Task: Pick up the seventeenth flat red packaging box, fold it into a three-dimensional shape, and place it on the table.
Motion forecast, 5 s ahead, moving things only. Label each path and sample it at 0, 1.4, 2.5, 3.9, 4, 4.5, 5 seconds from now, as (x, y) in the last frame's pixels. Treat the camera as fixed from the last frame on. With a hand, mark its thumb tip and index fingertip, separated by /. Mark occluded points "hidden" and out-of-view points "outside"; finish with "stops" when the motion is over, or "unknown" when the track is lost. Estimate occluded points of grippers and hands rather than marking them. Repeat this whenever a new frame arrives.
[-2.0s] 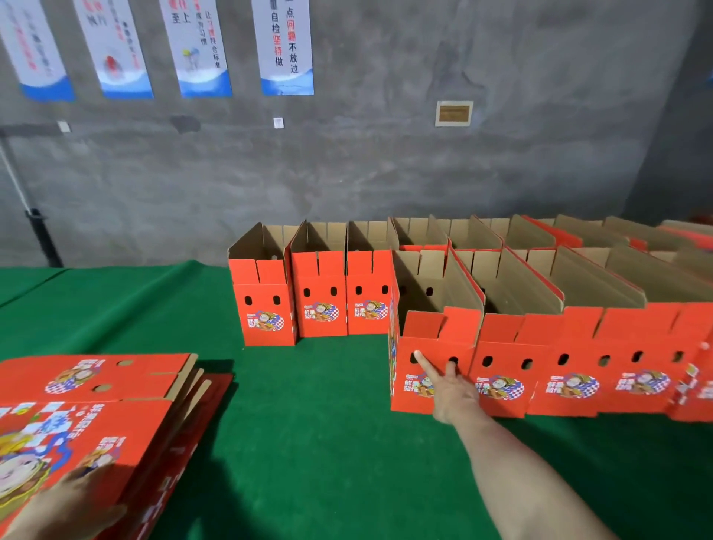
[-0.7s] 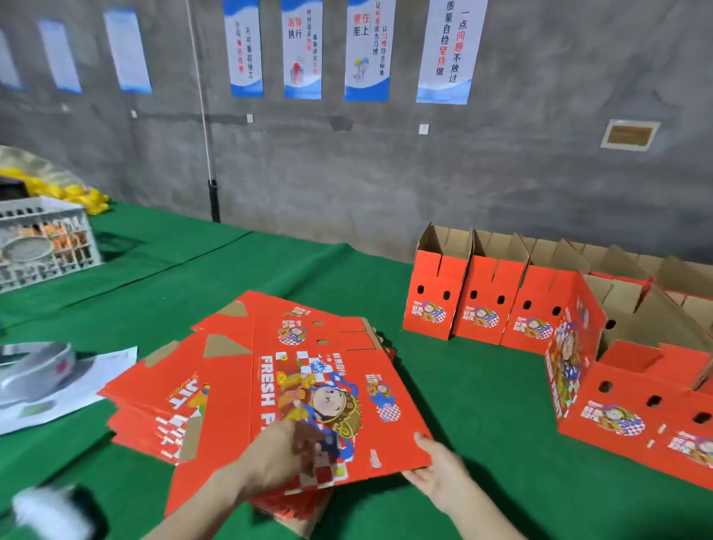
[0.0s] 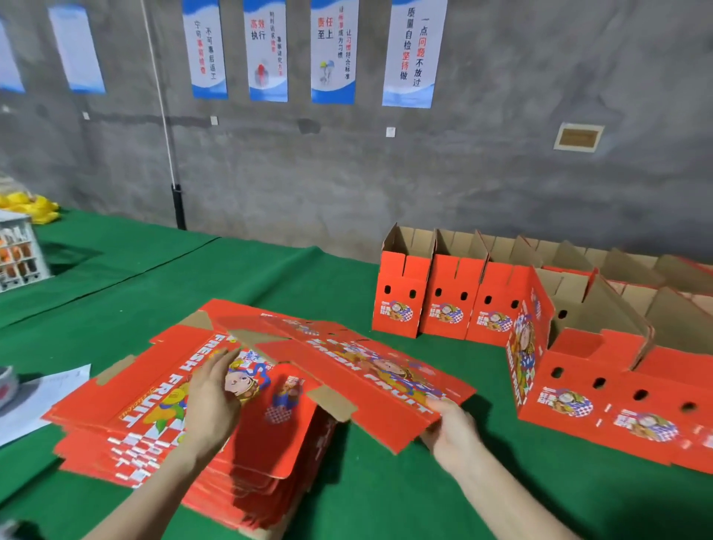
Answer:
red fruit packaging box: (351, 373) (599, 418) (444, 358) (575, 412) (573, 420) (575, 450) (557, 445)
left hand: (218, 403)/(235, 355) (526, 299)/(527, 284) (401, 263)/(402, 269) (480, 295)/(451, 343) (475, 299)/(455, 348) (458, 357)/(457, 341) (448, 372)/(448, 340)
right hand: (418, 407)/(419, 393) (612, 358)/(630, 383) (569, 304)/(565, 297) outside (710, 350)/outside (683, 392)/outside (645, 402)/(681, 434)

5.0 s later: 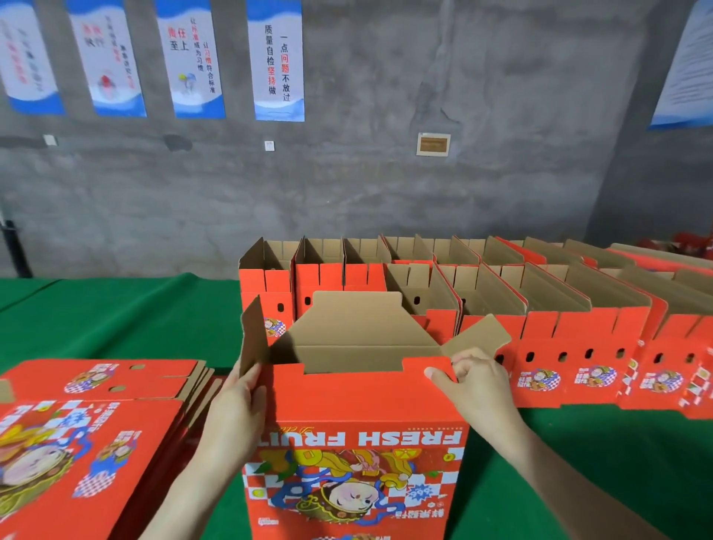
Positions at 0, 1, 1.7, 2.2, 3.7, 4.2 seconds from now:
red fruit packaging box: (356, 432) (353, 431) (357, 447) (358, 447) (284, 406) (299, 359)
left hand: (257, 390)/(260, 356) (302, 369)/(310, 326) (312, 348)/(290, 362) (324, 378)/(305, 350) (198, 333)/(190, 362) (183, 382)/(201, 363)
right hand: (428, 370)/(453, 390) (415, 387)/(439, 310) (418, 333)/(411, 332) (392, 386)/(399, 355) (390, 393)/(389, 385) (349, 419)/(361, 379)

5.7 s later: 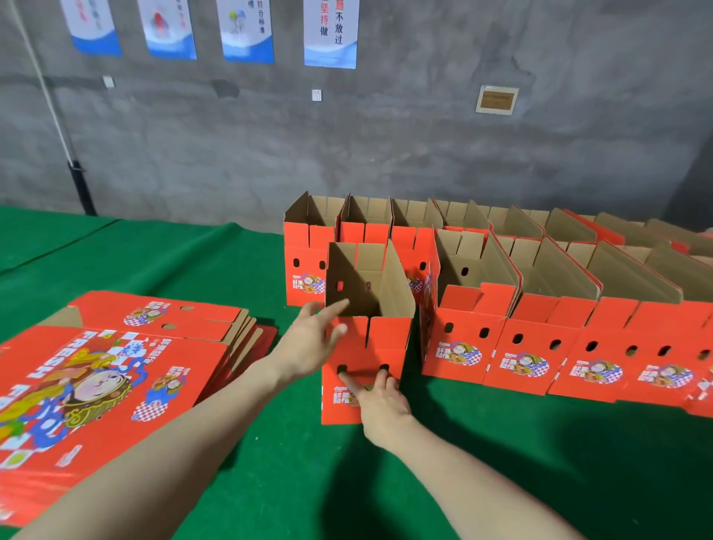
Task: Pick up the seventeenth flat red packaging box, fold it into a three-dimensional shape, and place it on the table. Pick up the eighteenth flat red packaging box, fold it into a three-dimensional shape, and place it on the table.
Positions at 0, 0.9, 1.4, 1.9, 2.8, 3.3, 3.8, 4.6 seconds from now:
red fruit packaging box: (368, 334) (417, 299) (446, 304) (443, 311) stops
red fruit packaging box: (100, 390) (100, 390) (143, 366) (81, 391) (250, 398) (274, 367) (303, 325) (270, 374)
left hand: (341, 326)/(345, 297) (392, 284)/(396, 289) (268, 327)/(267, 323) (97, 408)/(66, 386) (166, 461)/(169, 466) (69, 389)/(66, 388) (297, 304)/(300, 300) (268, 319)/(268, 312)
right hand: (374, 418)/(342, 365) (417, 356)/(393, 319) (444, 354)/(423, 324) (356, 366)/(354, 358) (273, 435)/(277, 433) (330, 398)/(332, 398) (359, 387)/(335, 386) (323, 310)/(338, 270)

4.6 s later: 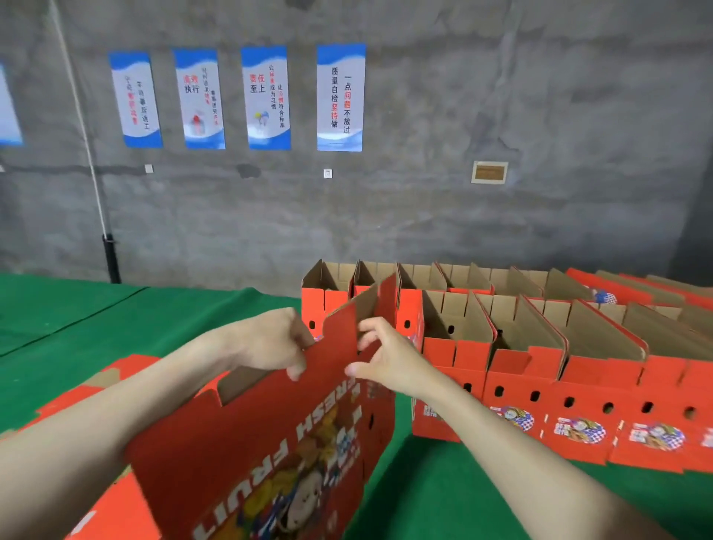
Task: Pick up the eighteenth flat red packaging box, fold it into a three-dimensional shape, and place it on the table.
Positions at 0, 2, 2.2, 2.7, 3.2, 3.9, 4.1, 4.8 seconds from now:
red fruit packaging box: (290, 434) (456, 437) (452, 451) (438, 468) (429, 457) (424, 457) (425, 460) (433, 471)
left hand: (297, 375)/(296, 369) (363, 354)/(343, 370) (362, 382)/(348, 337) (367, 401)/(350, 402) (349, 404)/(334, 413) (365, 401)/(375, 353) (362, 405)/(378, 344) (372, 385)/(368, 373)
right hand: (342, 368)/(353, 331) (565, 359)/(537, 374) (548, 366)/(552, 412) (510, 406)/(529, 422) (501, 405)/(496, 410) (498, 420)/(515, 438) (499, 421)/(490, 353) (509, 369)/(493, 382)

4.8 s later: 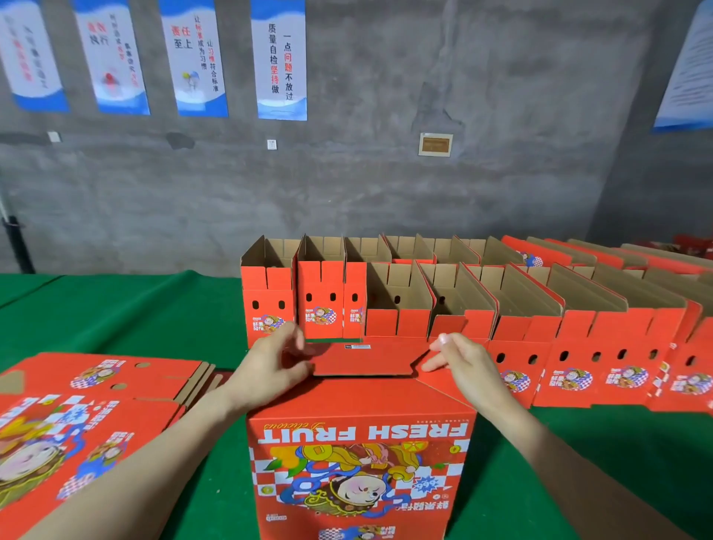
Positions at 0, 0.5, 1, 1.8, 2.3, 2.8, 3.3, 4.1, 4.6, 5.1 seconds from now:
red fruit packaging box: (360, 443) (357, 444) (359, 446) (352, 439) (335, 407) (309, 421) (339, 381) (315, 419) (315, 376) (336, 341)
left hand: (309, 363)/(302, 351) (328, 377)/(310, 335) (328, 389)/(310, 343) (280, 361)/(278, 382) (237, 320)/(260, 325) (203, 342)/(226, 355) (283, 404)/(282, 400) (267, 385)/(267, 383) (271, 368)/(276, 351) (306, 333)/(312, 313)
right hand: (441, 335)/(427, 348) (405, 346)/(406, 328) (392, 367)/(396, 337) (444, 340)/(439, 358) (440, 403)/(432, 413) (410, 441)/(400, 396) (354, 475)/(359, 419) outside (319, 461)/(289, 412) (336, 400)/(315, 361)

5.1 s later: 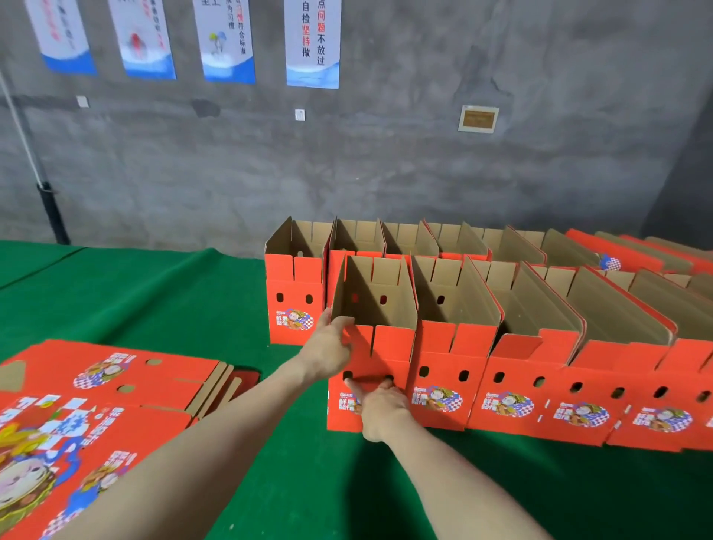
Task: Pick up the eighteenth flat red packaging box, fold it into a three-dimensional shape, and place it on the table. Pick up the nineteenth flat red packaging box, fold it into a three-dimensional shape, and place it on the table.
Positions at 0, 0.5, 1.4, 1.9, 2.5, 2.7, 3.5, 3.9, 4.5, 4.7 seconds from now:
red fruit packaging box: (373, 347) (385, 342) (419, 343) (418, 352) stops
red fruit packaging box: (78, 434) (78, 434) (78, 434) (14, 470) (85, 472) (106, 490) (198, 392) (298, 365) (303, 366) (284, 365)
left hand: (344, 345)/(351, 318) (355, 325)/(360, 321) (377, 339)/(384, 324) (196, 416)/(193, 395) outside/(85, 526) outside/(115, 539) outside (329, 434)/(284, 340) (288, 294)/(316, 283) (245, 271)/(270, 161)
right hand: (374, 423)/(349, 373) (392, 399)/(360, 363) (416, 421)/(404, 365) (381, 410)/(368, 373) outside/(270, 501) outside/(214, 496) (265, 458)/(235, 426) (341, 487)/(331, 445) (352, 340)/(367, 286) (364, 307)/(373, 262)

